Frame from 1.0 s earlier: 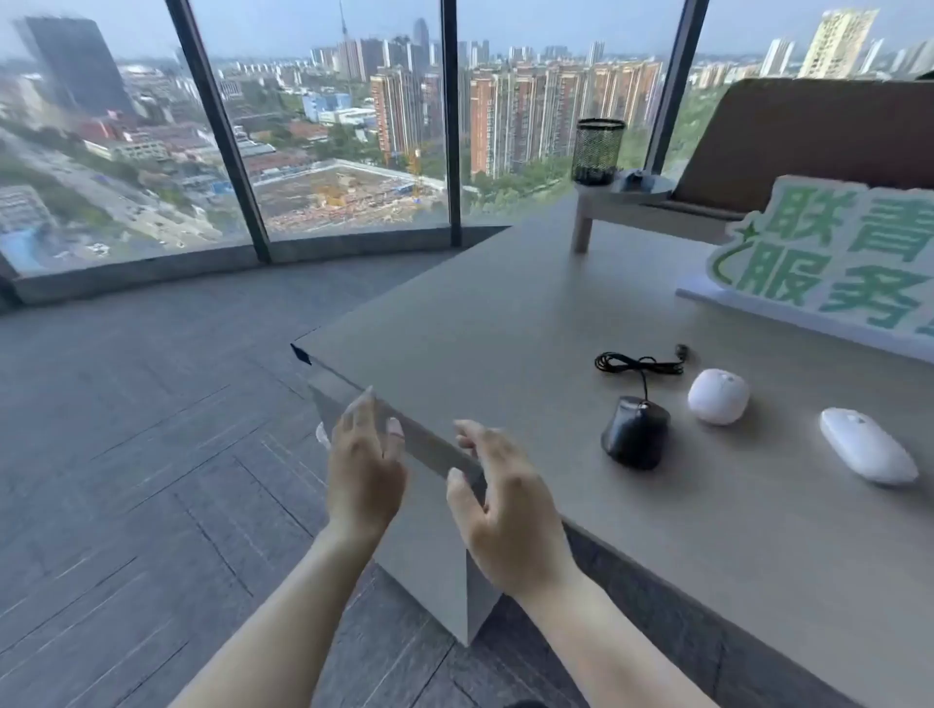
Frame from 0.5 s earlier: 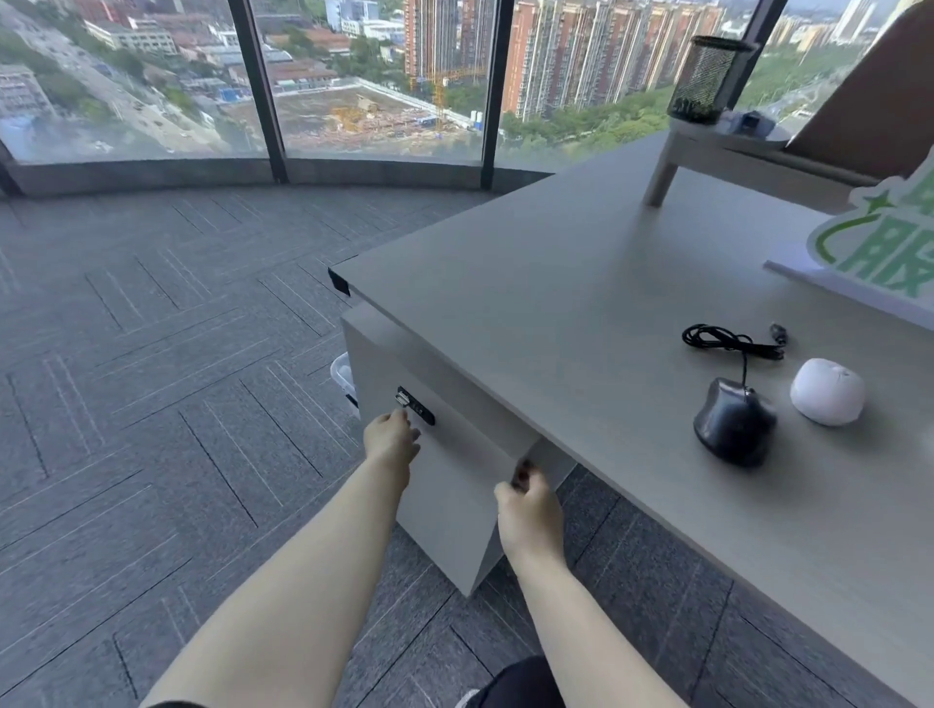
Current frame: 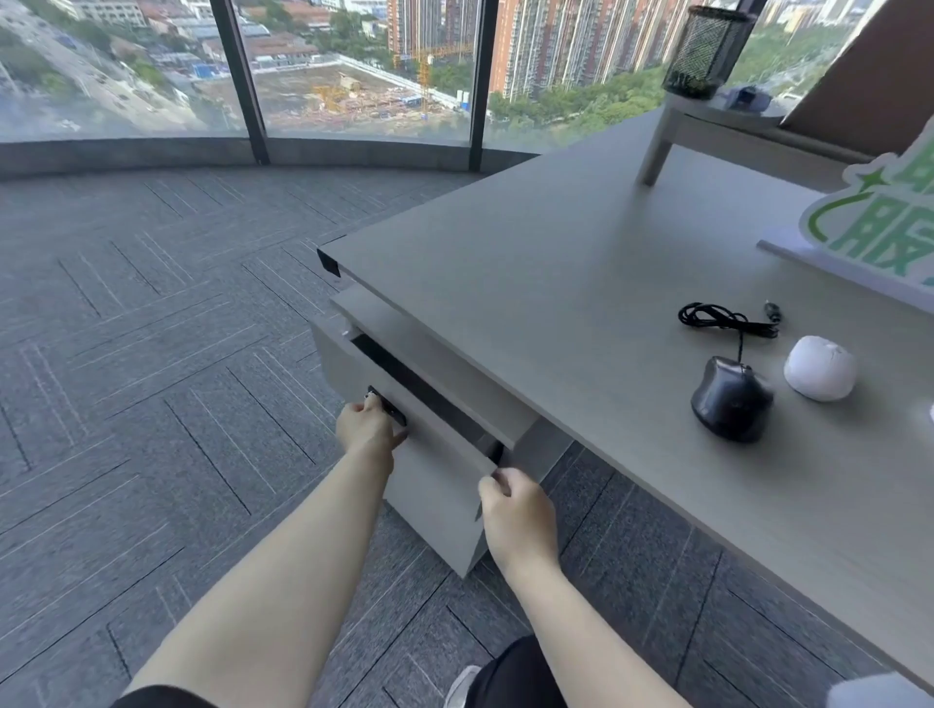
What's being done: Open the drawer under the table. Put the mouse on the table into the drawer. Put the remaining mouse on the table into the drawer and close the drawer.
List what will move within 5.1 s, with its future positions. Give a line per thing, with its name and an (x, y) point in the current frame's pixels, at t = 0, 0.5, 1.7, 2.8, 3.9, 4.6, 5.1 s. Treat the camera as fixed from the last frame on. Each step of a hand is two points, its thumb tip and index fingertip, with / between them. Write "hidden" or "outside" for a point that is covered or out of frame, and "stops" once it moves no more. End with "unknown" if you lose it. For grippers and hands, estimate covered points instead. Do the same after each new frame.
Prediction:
grey cabinet drawer: (413, 419) (332, 507) (328, 499) stops
black wired mouse: (731, 399) (731, 399) (746, 392) (282, 346) (315, 505) stops
rounded white mouse: (820, 368) (820, 368) (815, 366) (414, 399) hidden hidden hidden
left hand: (374, 398)/(381, 405) (201, 526)/(217, 525) (794, 408)/(740, 347) (312, 368)/(283, 314) (428, 417)/(430, 390) outside outside
right hand: (493, 476)/(492, 503) (318, 633)/(348, 678) (813, 380)/(842, 335) (394, 425)/(403, 365) (477, 398)/(461, 374) outside outside

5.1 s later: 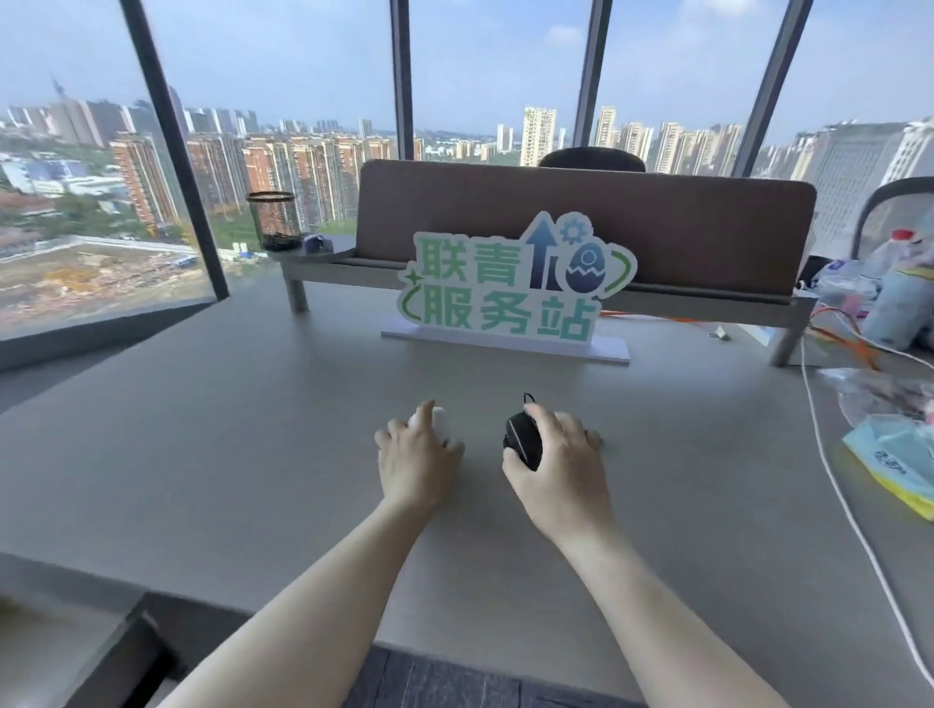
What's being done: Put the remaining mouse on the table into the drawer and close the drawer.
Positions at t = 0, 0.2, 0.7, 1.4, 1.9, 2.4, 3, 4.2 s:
grey cabinet drawer: (66, 657) (66, 657) (66, 657) (66, 657) (66, 657) outside outside (28, 635)
slim white mouse: (433, 428) (283, 435) outside outside outside outside outside hidden
black wired mouse: (527, 441) (399, 403) outside (10, 666) (9, 699) (9, 699) hidden hidden
left hand: (449, 442)/(432, 405) (298, 455)/(281, 407) outside outside outside outside outside (19, 635)/(37, 601)
right hand: (510, 449)/(528, 407) (370, 414)/(386, 361) outside outside outside outside outside (114, 636)/(159, 616)

